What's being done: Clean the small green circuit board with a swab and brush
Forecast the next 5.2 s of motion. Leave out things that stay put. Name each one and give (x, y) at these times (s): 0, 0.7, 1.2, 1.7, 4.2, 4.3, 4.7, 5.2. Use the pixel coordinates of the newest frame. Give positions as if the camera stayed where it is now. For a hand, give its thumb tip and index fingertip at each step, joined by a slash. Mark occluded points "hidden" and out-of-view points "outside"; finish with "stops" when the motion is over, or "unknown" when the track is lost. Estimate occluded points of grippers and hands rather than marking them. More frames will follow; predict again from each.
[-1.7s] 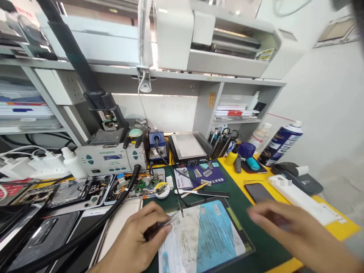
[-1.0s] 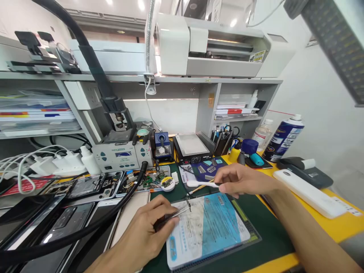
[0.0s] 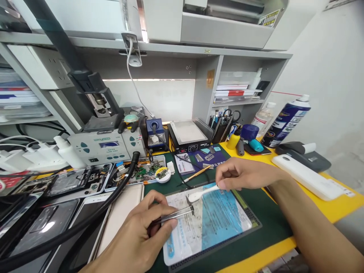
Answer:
white and black toothbrush: (216, 188) (219, 190) (218, 190) (217, 192) (271, 187) (254, 191) (216, 184) (214, 186)
right hand: (219, 190)/(224, 193) (221, 191)/(224, 193) (220, 190)/(225, 192) (219, 192)/(223, 193) (288, 194)/(265, 190) (273, 194)/(247, 185) (218, 188)/(215, 189) (223, 186)/(210, 181)

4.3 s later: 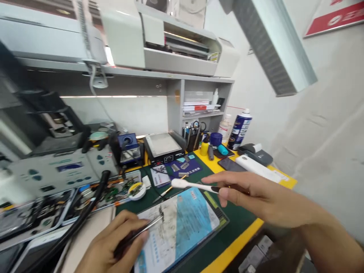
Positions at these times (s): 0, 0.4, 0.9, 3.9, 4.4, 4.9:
white and black toothbrush: (209, 188) (184, 189) (183, 191) (177, 184) (181, 185) (181, 185)
right hand: (221, 188)/(206, 184) (184, 192)/(184, 194) (189, 190)/(180, 188) (168, 177)/(176, 187) (171, 181)/(178, 190) (171, 179)/(180, 189)

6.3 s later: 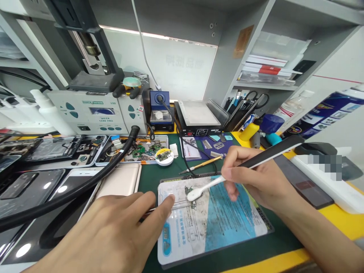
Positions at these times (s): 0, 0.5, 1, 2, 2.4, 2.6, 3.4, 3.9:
right hand: (222, 169)/(232, 175) (223, 165)/(231, 172) (216, 170)/(223, 174) (220, 166)/(226, 172) (219, 167)/(227, 173) (219, 164)/(226, 172) (218, 168)/(227, 175) (222, 166)/(233, 176)

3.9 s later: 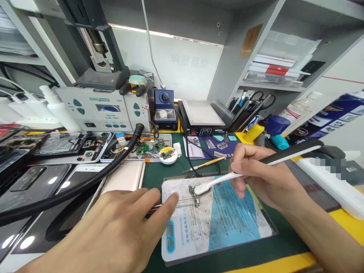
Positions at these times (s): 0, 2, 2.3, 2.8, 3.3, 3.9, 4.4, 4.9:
white and black toothbrush: (250, 168) (247, 157) (247, 163) (249, 165) (253, 160) (252, 164) (250, 171) (250, 159)
small green circuit board: (195, 196) (201, 195) (200, 201) (201, 208) (201, 202) stops
left hand: (158, 214)/(177, 202) (166, 212)/(172, 191) (177, 197)/(164, 221) (181, 197)/(166, 225) (181, 195)/(169, 224) (179, 192)/(168, 223) stops
right hand: (227, 165)/(238, 176) (243, 148)/(256, 161) (241, 152)/(255, 166) (245, 155)/(257, 167) (249, 150)/(263, 165) (250, 157)/(255, 164) (252, 162)/(259, 170) (248, 154)/(260, 165)

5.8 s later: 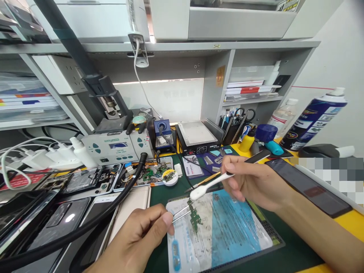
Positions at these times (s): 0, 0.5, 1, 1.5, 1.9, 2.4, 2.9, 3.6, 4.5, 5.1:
white and black toothbrush: (229, 174) (230, 168) (231, 165) (233, 163) (232, 163) (228, 168) (215, 196) (242, 156) (235, 179) (235, 179)
metal tweezers: (173, 217) (173, 217) (173, 218) (169, 221) (154, 227) (140, 235) (138, 241) (141, 245) (141, 246) (163, 196)
small green circuit board: (195, 217) (194, 216) (193, 219) (189, 223) (176, 225) (167, 230) (168, 236) (166, 236) (167, 229) (184, 188)
gold-handled craft knife: (205, 181) (205, 181) (205, 181) (205, 181) (205, 181) (205, 181) (205, 181) (205, 181) (205, 181) (221, 167)
left hand: (172, 213)/(170, 241) (176, 216)/(172, 232) (177, 221)/(179, 222) (164, 228)/(175, 221) (157, 228)/(164, 230) (139, 238)/(145, 232) (144, 207)/(150, 212) (138, 246)/(146, 239) (158, 245)/(160, 234) (181, 197)/(178, 206)
right hand: (225, 167)/(229, 175) (226, 159)/(235, 171) (226, 156)/(234, 166) (227, 156)/(232, 164) (225, 157)/(234, 165) (221, 158)/(222, 167) (204, 193)/(203, 201) (224, 154)/(222, 157) (225, 173)/(223, 167) (225, 155)/(223, 159)

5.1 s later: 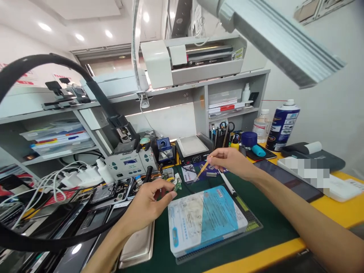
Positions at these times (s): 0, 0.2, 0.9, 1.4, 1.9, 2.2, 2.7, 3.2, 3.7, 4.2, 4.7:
metal tweezers: (163, 190) (166, 186) (181, 179) (186, 176) (185, 178) stops
small green circuit board: (177, 184) (179, 180) (189, 171) (190, 170) (189, 170) (189, 170) (187, 170) (186, 172) (190, 172) stops
gold-handled craft knife: (204, 168) (210, 159) (210, 162) (229, 153) (224, 154) (221, 176) (216, 191) (213, 191) (224, 185) (223, 192) (222, 193)
left hand: (175, 190)/(174, 197) (177, 185)/(176, 191) (191, 176)/(189, 181) (191, 178)/(191, 183) (190, 180)/(191, 185) (189, 180)/(190, 186) (188, 181)/(191, 186) (188, 181)/(193, 181) stops
right hand: (207, 159)/(208, 163) (206, 155)/(208, 158) (201, 164)/(205, 174) (209, 151)/(203, 158) (195, 156)/(193, 163) (192, 170)/(186, 168) (190, 179)/(182, 173) (189, 181)/(179, 174) (197, 175)/(186, 171) (195, 176)/(186, 176) (193, 179)/(182, 175)

